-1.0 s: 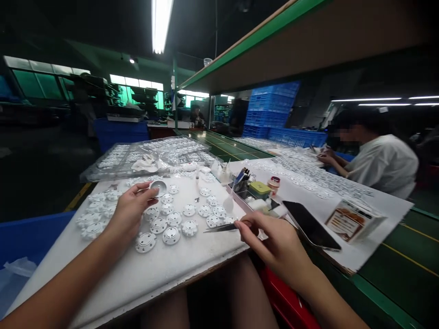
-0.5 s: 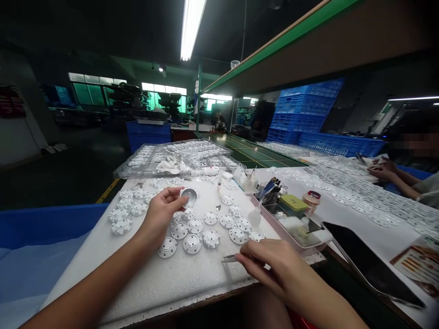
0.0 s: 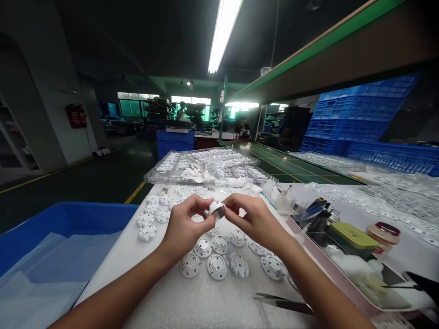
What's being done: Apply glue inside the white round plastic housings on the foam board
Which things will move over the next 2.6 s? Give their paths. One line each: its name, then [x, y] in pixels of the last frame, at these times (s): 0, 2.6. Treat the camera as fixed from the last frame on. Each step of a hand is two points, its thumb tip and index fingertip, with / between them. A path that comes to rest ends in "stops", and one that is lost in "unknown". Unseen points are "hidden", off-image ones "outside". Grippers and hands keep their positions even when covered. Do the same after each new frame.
white round plastic housing: [216, 209] [225, 219]
right hand: [223, 209]/[224, 214] [227, 219]/[234, 223]

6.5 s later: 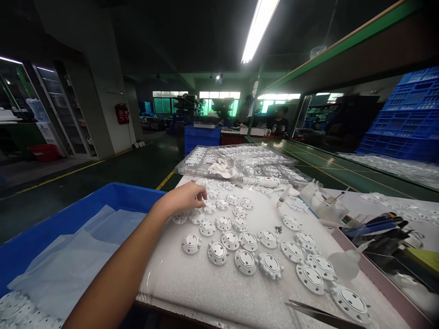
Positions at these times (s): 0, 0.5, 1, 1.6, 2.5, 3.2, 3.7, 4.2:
white round plastic housing: [207, 228] [207, 228] [226, 204] [266, 196] [262, 195] [259, 198] [260, 197] [256, 198]
left hand: [207, 206]/[205, 202] [208, 239]/[213, 221] [228, 215]/[232, 201] [217, 186]/[215, 183] [233, 177]/[230, 180] [255, 196]/[253, 195] [259, 196]/[254, 194] [253, 201]/[253, 197]

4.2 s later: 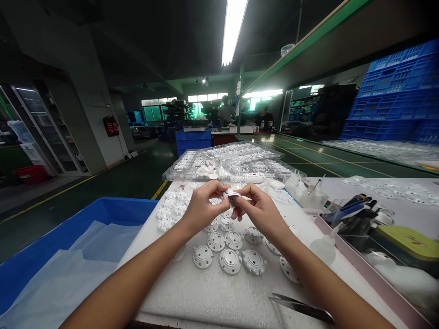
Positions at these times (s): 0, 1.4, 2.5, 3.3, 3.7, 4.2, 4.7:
white round plastic housing: [233, 196] [238, 213] [239, 214] [238, 214] [237, 214] [237, 213] [239, 216]
translucent glue squeeze bottle: [323, 249] [300, 190] [271, 212] [267, 211] [266, 211] [314, 207] [324, 255]
left hand: [229, 199]/[229, 196] [238, 208]/[235, 211] [237, 210]/[238, 212] [238, 210]/[235, 213] [238, 211]/[235, 213] [238, 211]/[233, 213] [239, 214]/[236, 216]
right hand: [233, 196]/[237, 199] [285, 186]/[301, 172] [272, 207]/[283, 202] [271, 208]/[282, 203] [272, 207]/[284, 204] [317, 207]/[334, 200] [341, 254]/[372, 257]

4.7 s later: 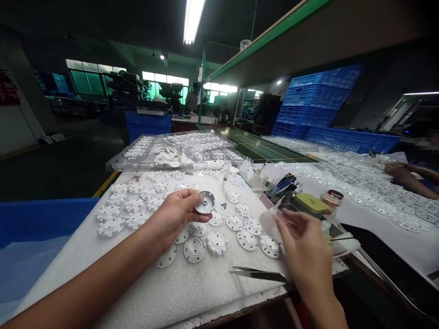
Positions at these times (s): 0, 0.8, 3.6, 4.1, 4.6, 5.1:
white round plastic housing: [204, 202] [208, 209] [218, 220] [220, 222] [215, 204] [211, 211]
thin black rod tool: hidden hidden [402, 233] [369, 230] [329, 227] [329, 227]
left hand: [205, 200]/[202, 202] [209, 206]/[205, 207] [221, 215]/[219, 216] [223, 215]/[222, 216] [213, 201]/[208, 196] [206, 204]/[206, 203]

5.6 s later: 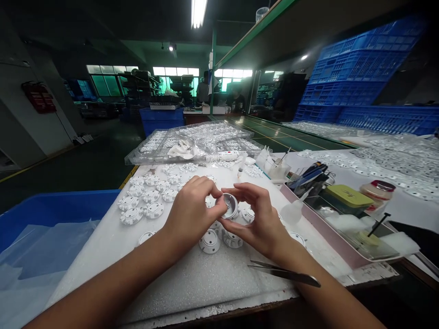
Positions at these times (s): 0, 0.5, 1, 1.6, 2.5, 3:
white round plastic housing: [228, 206] [237, 192] [227, 160] [204, 167] [216, 170] [227, 156]
left hand: [218, 197]/[219, 202] [230, 210]/[229, 210] [211, 207]/[218, 220] [200, 165]/[202, 161] [214, 184]/[213, 172] [186, 163]/[182, 163]
right hand: [223, 221]/[237, 187] [230, 207]/[250, 176] [221, 174]/[232, 145] [210, 173]/[206, 155] [223, 158]/[210, 165] [237, 151]/[236, 155]

